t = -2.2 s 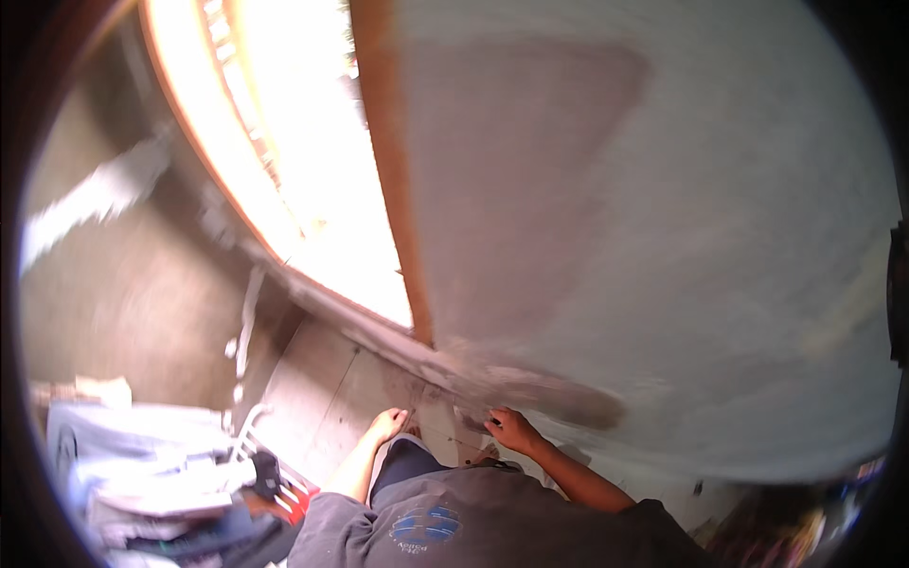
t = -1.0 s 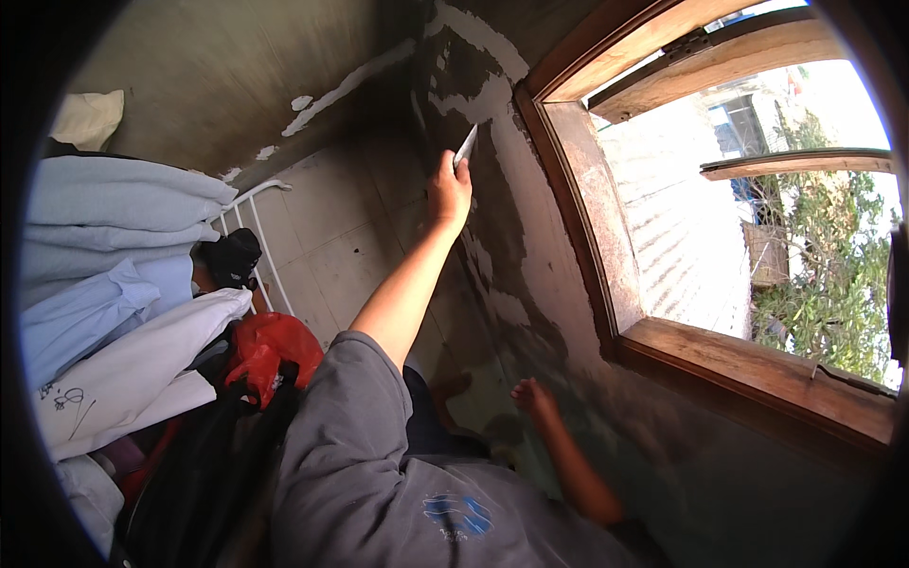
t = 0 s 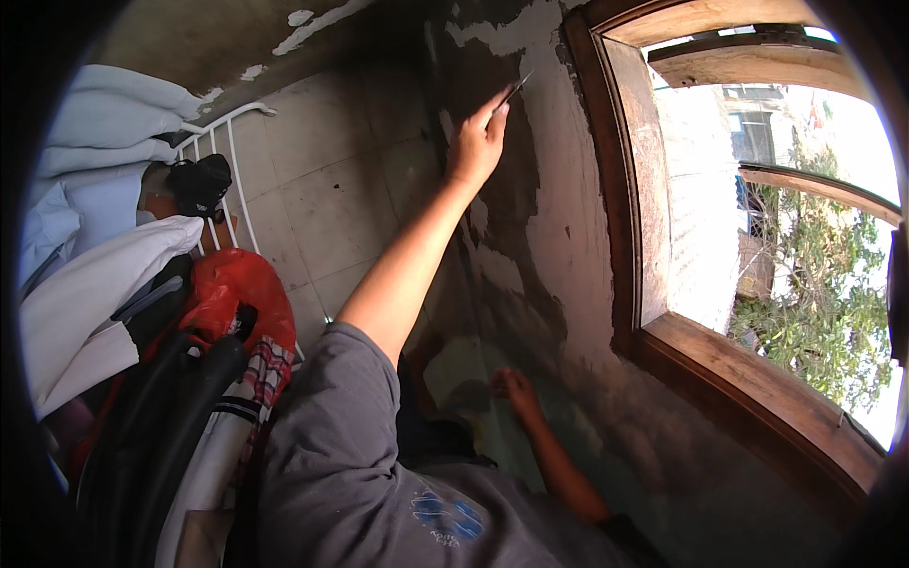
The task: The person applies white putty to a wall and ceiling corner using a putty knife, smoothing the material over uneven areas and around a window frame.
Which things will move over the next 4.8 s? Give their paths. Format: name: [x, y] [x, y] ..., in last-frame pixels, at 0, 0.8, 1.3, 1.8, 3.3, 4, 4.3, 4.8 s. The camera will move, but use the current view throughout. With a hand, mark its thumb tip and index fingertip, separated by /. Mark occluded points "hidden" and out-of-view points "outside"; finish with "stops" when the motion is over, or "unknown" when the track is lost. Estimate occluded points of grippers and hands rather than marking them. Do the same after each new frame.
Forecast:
flat putty scraper blade: [514, 91] [522, 216] [563, 235] [553, 230] [521, 132] [482, 145] [517, 214] [533, 257]
left hand: [507, 105]/[508, 89] [515, 243]/[519, 219] [559, 273]/[567, 241] [555, 244]/[550, 244] [523, 125]/[515, 128] [481, 143]/[471, 145] [519, 225]/[512, 224] [527, 268]/[524, 255]
right hand: [505, 370]/[496, 374] [502, 385]/[495, 387] [500, 400]/[493, 401] [511, 392]/[506, 392] [496, 377]/[492, 380] [496, 380]/[493, 379] [509, 410]/[507, 409] [510, 432]/[507, 431]

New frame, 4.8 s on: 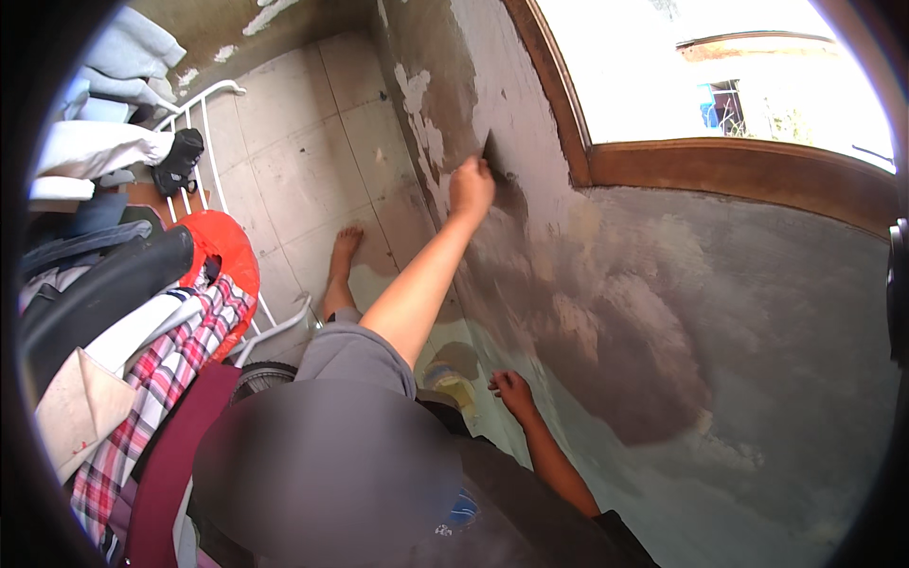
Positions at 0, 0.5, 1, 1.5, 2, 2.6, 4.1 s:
flat putty scraper blade: [486, 151] [488, 180] [499, 189] [504, 218] [467, 161] [485, 168] [475, 39]
left hand: [481, 160]/[478, 152] [489, 199]/[483, 176] [497, 218]/[497, 192] [508, 260]/[502, 226] [479, 180]/[465, 162] [493, 195]/[477, 168] [483, 63]/[475, 38]
right hand: [495, 374]/[493, 376] [498, 373]/[497, 375] [497, 374]/[494, 375] [497, 375]/[495, 377] [497, 367]/[495, 370] [486, 350]/[484, 355] [458, 309]/[458, 317]

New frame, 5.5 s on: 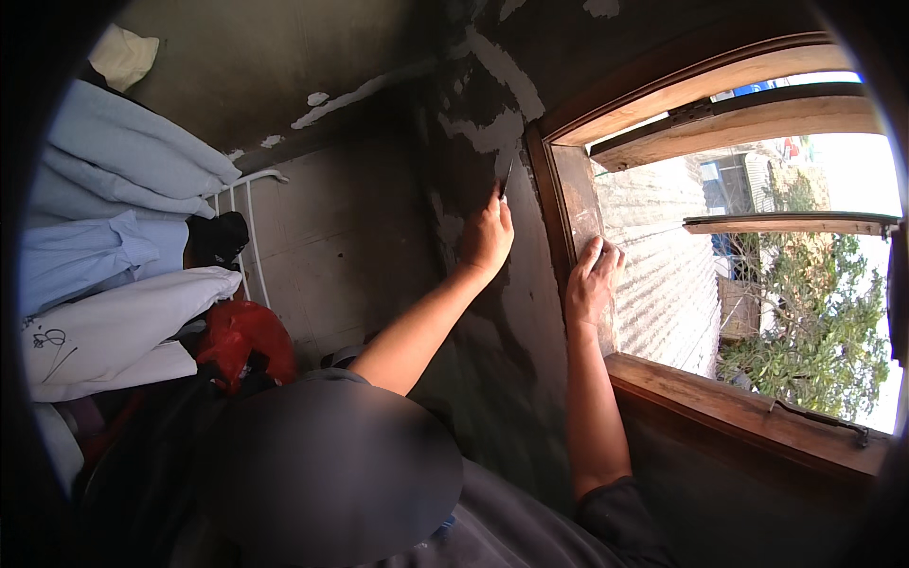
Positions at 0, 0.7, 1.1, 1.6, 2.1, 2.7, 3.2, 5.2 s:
flat putty scraper blade: [506, 177] [526, 145] [524, 127] [519, 113] [515, 109] [522, 131] [512, 110] [477, 136]
left hand: [506, 199]/[499, 181] [528, 166]/[520, 144] [524, 140]/[519, 124] [521, 126]/[512, 100] [510, 113]/[504, 94] [519, 139]/[518, 123] [513, 130]/[509, 111] [480, 159]/[477, 144]
right hand: [597, 241]/[600, 241] [597, 253]/[601, 253] [594, 254]/[605, 256] [595, 257]/[605, 258] [596, 259]/[605, 259] [596, 258]/[606, 258] [595, 257]/[606, 256] [605, 268]/[613, 270]

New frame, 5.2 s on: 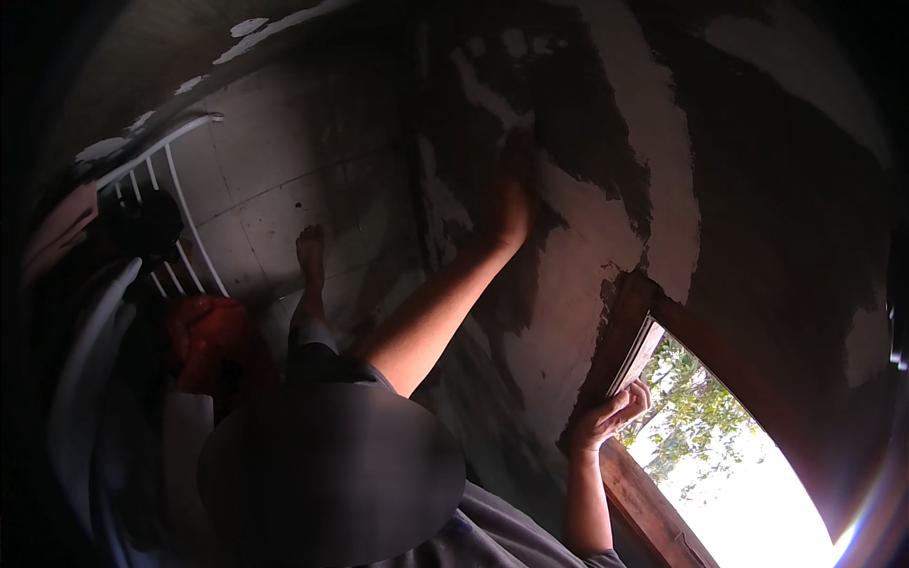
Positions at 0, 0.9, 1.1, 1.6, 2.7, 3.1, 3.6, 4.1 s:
flat putty scraper blade: [523, 128] [455, 66] [479, 77] [476, 86] [468, 113] [587, 201] [520, 154] [499, 162]
left hand: [520, 170]/[520, 140] [456, 81]/[452, 64] [478, 94]/[476, 72] [469, 100]/[475, 84] [467, 119]/[468, 123] [578, 245]/[582, 201] [520, 171]/[515, 140] [503, 176]/[499, 181]

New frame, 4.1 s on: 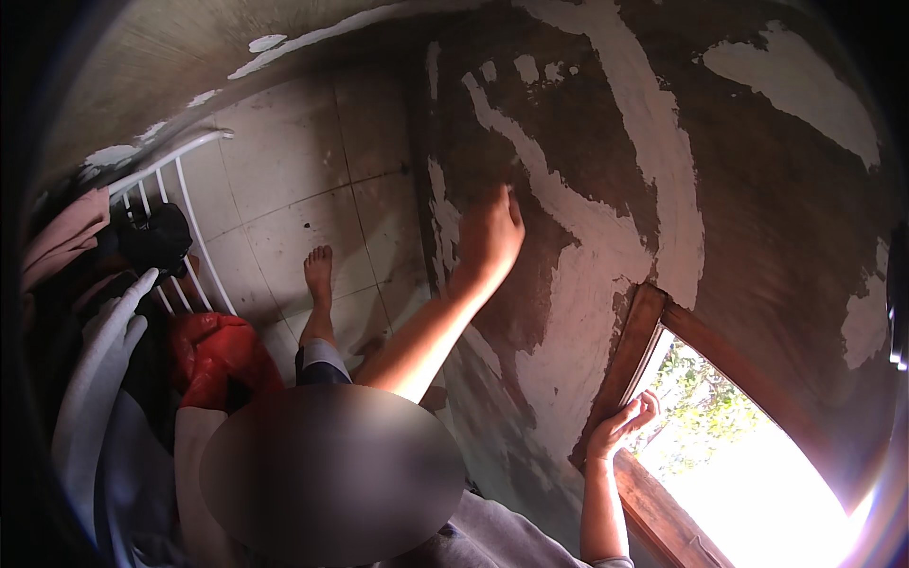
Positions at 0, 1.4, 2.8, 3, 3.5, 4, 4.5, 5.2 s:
flat putty scraper blade: [510, 182] [543, 178] [551, 89] [521, 59] [520, 55] [521, 57] [508, 54] [515, 73]
left hand: [515, 195]/[510, 201] [542, 219]/[541, 183] [556, 128]/[561, 90] [532, 87]/[527, 59] [531, 89]/[530, 58] [527, 95]/[532, 62] [514, 86]/[515, 54] [516, 100]/[518, 72]

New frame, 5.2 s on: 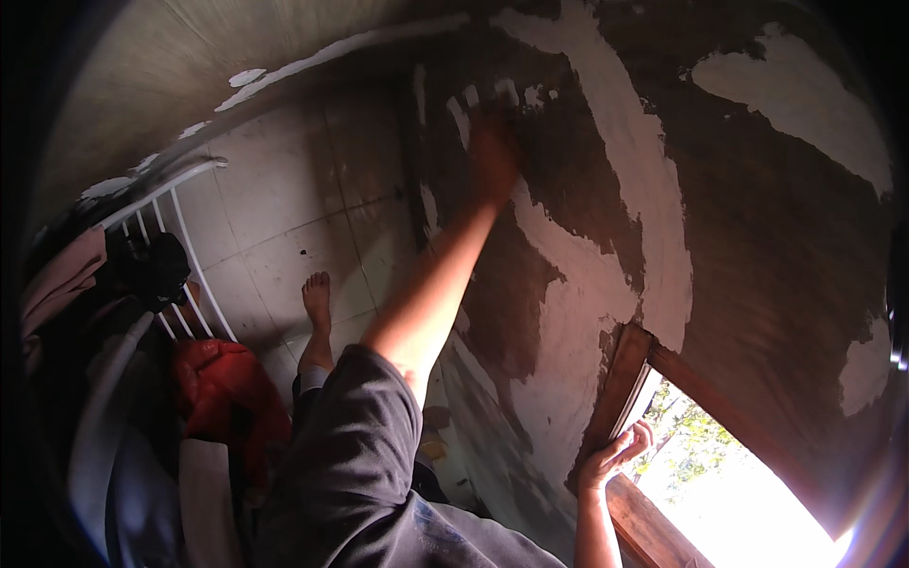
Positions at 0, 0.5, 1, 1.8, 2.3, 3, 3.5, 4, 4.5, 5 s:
flat putty scraper blade: [501, 99] [471, 139] [567, 150] [649, 206] [648, 210] [624, 178] [603, 101] [578, 65] [580, 40] [538, 24]
left hand: [503, 128]/[505, 98] [467, 154]/[467, 138] [572, 179]/[570, 139] [620, 259]/[639, 217] [635, 271]/[648, 217] [617, 233]/[624, 192] [609, 134]/[597, 110] [579, 101]/[577, 70] [581, 70]/[579, 56] [561, 48]/[561, 21]
right hand: [628, 434]/[633, 427] [627, 432]/[634, 424] [615, 425]/[626, 419] [617, 417]/[627, 412] [613, 419]/[622, 415] stops

